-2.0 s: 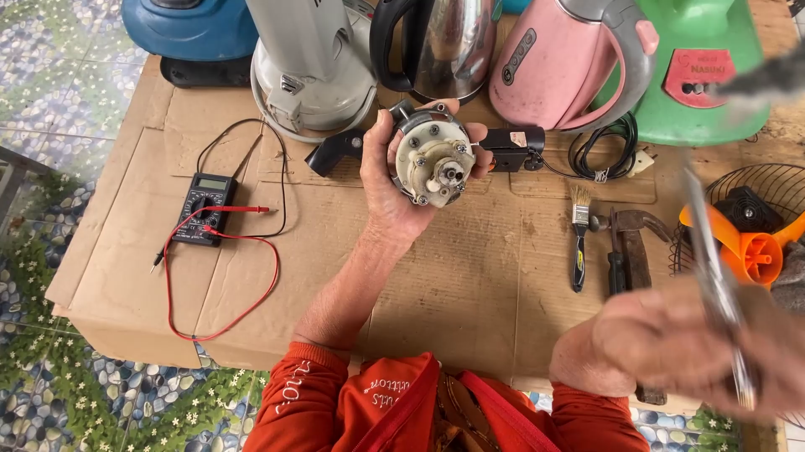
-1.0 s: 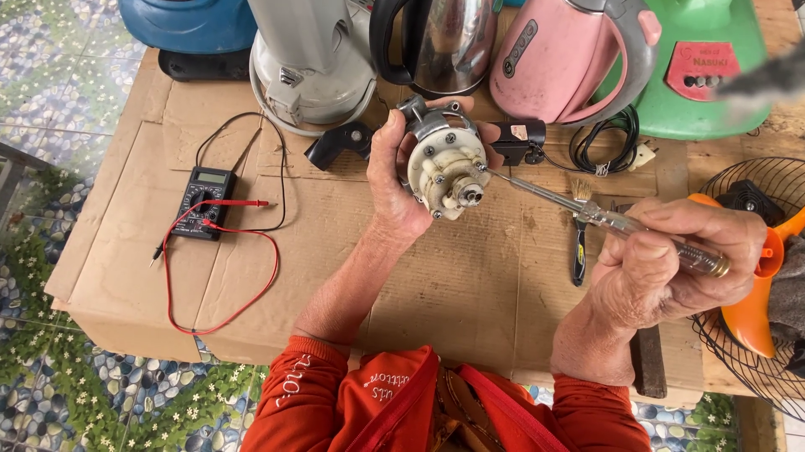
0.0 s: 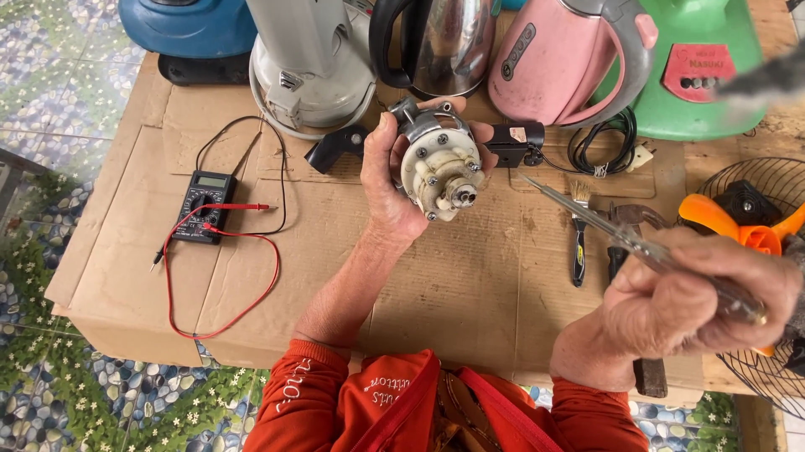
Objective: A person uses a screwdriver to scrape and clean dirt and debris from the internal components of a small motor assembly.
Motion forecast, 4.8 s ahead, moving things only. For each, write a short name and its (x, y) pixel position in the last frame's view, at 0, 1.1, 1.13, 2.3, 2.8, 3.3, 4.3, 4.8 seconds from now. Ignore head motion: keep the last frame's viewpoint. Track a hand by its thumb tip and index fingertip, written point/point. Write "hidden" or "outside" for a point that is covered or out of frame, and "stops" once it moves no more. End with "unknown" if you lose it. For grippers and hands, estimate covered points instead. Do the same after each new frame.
small motor assembly with cream plastic housing: (439, 162) (449, 166) (449, 166) (438, 157) (415, 186) (419, 187) (418, 198) (416, 199)
clear-handled tester screwdriver: (639, 246) (600, 229) (600, 229) (566, 189) (539, 146) (548, 181) (520, 201) (635, 125)
left hand: (390, 117)/(458, 109) (403, 119)/(470, 114) (403, 119)/(470, 114) (394, 116)/(459, 121) (378, 160)/(430, 155) (376, 157)/(439, 155) (380, 168)/(438, 165) (379, 170)/(435, 168)
right hand: (676, 283)/(690, 253) (638, 243)/(642, 233) (637, 241)/(644, 234) (592, 199)/(594, 181) (557, 166)/(565, 154) (610, 221)/(562, 193) (511, 213)/(521, 198) (643, 170)/(654, 154)

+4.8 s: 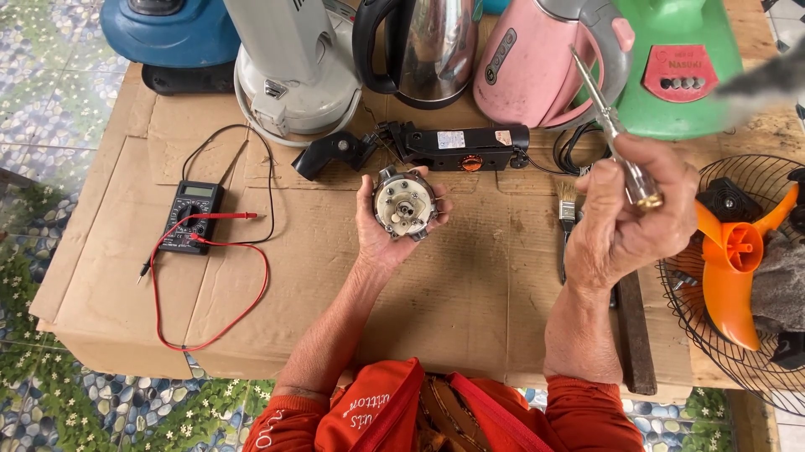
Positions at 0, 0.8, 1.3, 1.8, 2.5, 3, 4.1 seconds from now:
small motor assembly with cream plastic housing: (404, 205) (404, 206) (407, 200) (439, 170) stops
clear-handled tester screwdriver: (613, 128) (707, 188) (515, 218) (640, 223) (608, 233) (600, 236) (580, 243)
left hand: (366, 176)/(423, 173) (366, 178)/(423, 176) (368, 174)/(425, 170) (393, 137)/(463, 131) (394, 132)/(468, 127) stops
right hand: (621, 172)/(631, 156) (666, 259)/(700, 237) (517, 232)/(530, 209) (665, 285)/(678, 259) (660, 278)/(668, 250) (656, 278)/(654, 250) (621, 278)/(626, 254)

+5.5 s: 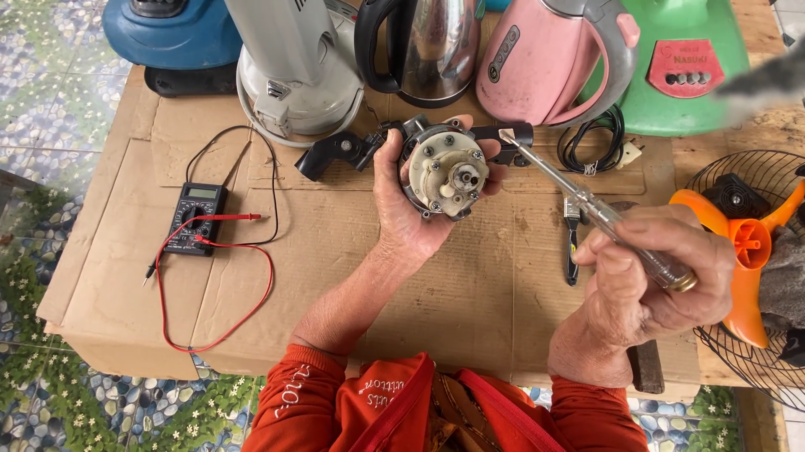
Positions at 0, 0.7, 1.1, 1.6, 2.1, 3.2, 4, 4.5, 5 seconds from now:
clear-handled tester screwdriver: (595, 211) (610, 215) (594, 220) (521, 177) (502, 170) (527, 189) (588, 171) (591, 204) (602, 209)
left hand: (396, 132)/(467, 124) (393, 133)/(466, 124) (392, 134)/(466, 126) (377, 137)/(462, 122) (380, 136)/(461, 122) (401, 137)/(479, 135) (392, 135)/(467, 126) (373, 137)/(437, 118) (381, 133)/(444, 114)
right hand: (617, 243)/(626, 232) (646, 243)/(661, 240) (616, 240)/(642, 227) (530, 194)/(553, 180) (505, 176)/(514, 168) (520, 168)/(520, 178) (584, 178)/(597, 165) (606, 212)/(619, 203) (633, 209)/(640, 205)

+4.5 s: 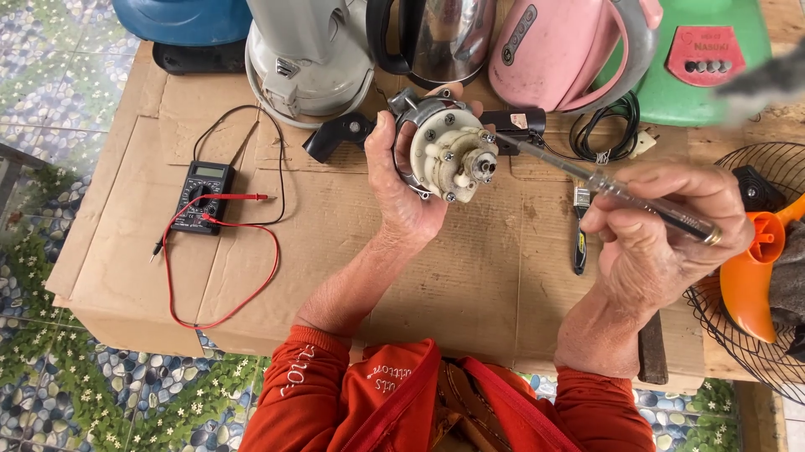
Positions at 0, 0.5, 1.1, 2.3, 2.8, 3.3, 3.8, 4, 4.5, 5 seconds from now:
small motor assembly with cream plastic housing: (445, 148) (451, 145) (451, 141) (434, 184) (434, 188) (435, 195) (433, 195) (432, 194) (429, 194) (411, 181)
clear-handled tester screwdriver: (604, 186) (615, 190) (600, 184) (556, 181) (481, 180) (477, 185) (473, 191) (475, 188) (518, 180) (553, 174)
left hand: (382, 112)/(448, 95) (390, 109)/(455, 91) (396, 103)/(457, 95) (403, 152)/(455, 154) (403, 152)/(455, 150) (409, 157)/(455, 163) (409, 157)/(453, 168) (410, 156)/(450, 169) (406, 159)/(451, 167) (379, 153)/(435, 152)
right hand: (619, 194)/(633, 184) (649, 189)/(655, 186) (627, 183)/(639, 177) (563, 168)/(564, 169) (456, 177)/(458, 166) (453, 186)/(462, 185) (453, 187)/(456, 188) (454, 187)/(456, 182) (449, 187)/(453, 188) (486, 167)/(488, 172)

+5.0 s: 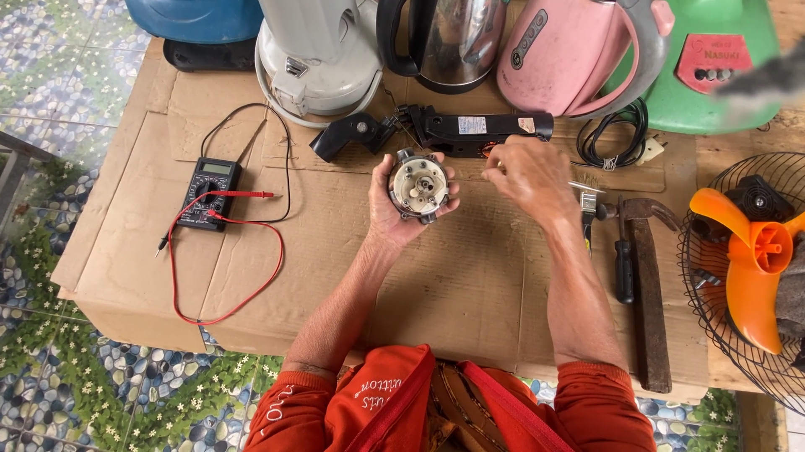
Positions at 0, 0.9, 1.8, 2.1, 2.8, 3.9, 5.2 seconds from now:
small motor assembly with cream plastic housing: (418, 185) (413, 183) (413, 184) (412, 185) (422, 189) (435, 145) (443, 147)
clear-handled tester screwdriver: (560, 181) (555, 201) (531, 202) (735, 122) (557, 163) (530, 158) (531, 155)
left hand: (387, 155)/(442, 156) (381, 153)/(433, 152) (382, 155)/(431, 156) (385, 155)/(430, 160) (395, 159)/(442, 164) (388, 101)/(464, 95) (396, 104)/(469, 99)
right hand: (492, 172)/(495, 177) (491, 186)/(504, 189) (522, 215)/(523, 196) (744, 181)/(745, 157) (578, 167)/(603, 146) (551, 172)/(568, 158) (553, 168)/(554, 152)

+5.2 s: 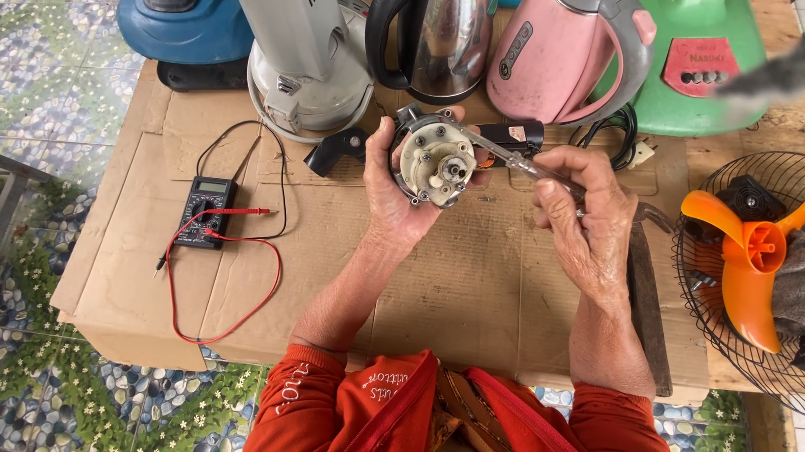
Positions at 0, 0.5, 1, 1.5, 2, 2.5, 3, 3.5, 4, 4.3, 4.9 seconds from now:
small motor assembly with cream plastic housing: (435, 158) (436, 162) (436, 167) (437, 162) (432, 159) (425, 154) (418, 151) (407, 151) (411, 148) (414, 164) (415, 184)
clear-handled tester screwdriver: (521, 164) (553, 180) (567, 211) (550, 223) (557, 218) (557, 214) (547, 218) (525, 214) (520, 210) (510, 218) (494, 226)
left hand: (387, 118)/(459, 111) (384, 123)/(444, 111) (384, 130)/(457, 112) (390, 133)/(449, 107) (387, 139)/(435, 100) (386, 150)/(414, 95) (381, 147)/(406, 96) (369, 162)/(389, 96) (374, 140)/(397, 85) (381, 146)/(412, 113) (387, 160)/(419, 141)
right hand: (543, 177)/(544, 161) (573, 192)/(584, 174) (581, 215)/(594, 197) (571, 229)/(576, 209) (580, 215)/(585, 205) (579, 210)/(586, 205) (559, 228)/(574, 209) (526, 220)/(524, 218) (520, 217)/(524, 208) (513, 228)/(517, 221) (495, 239)/(511, 231)

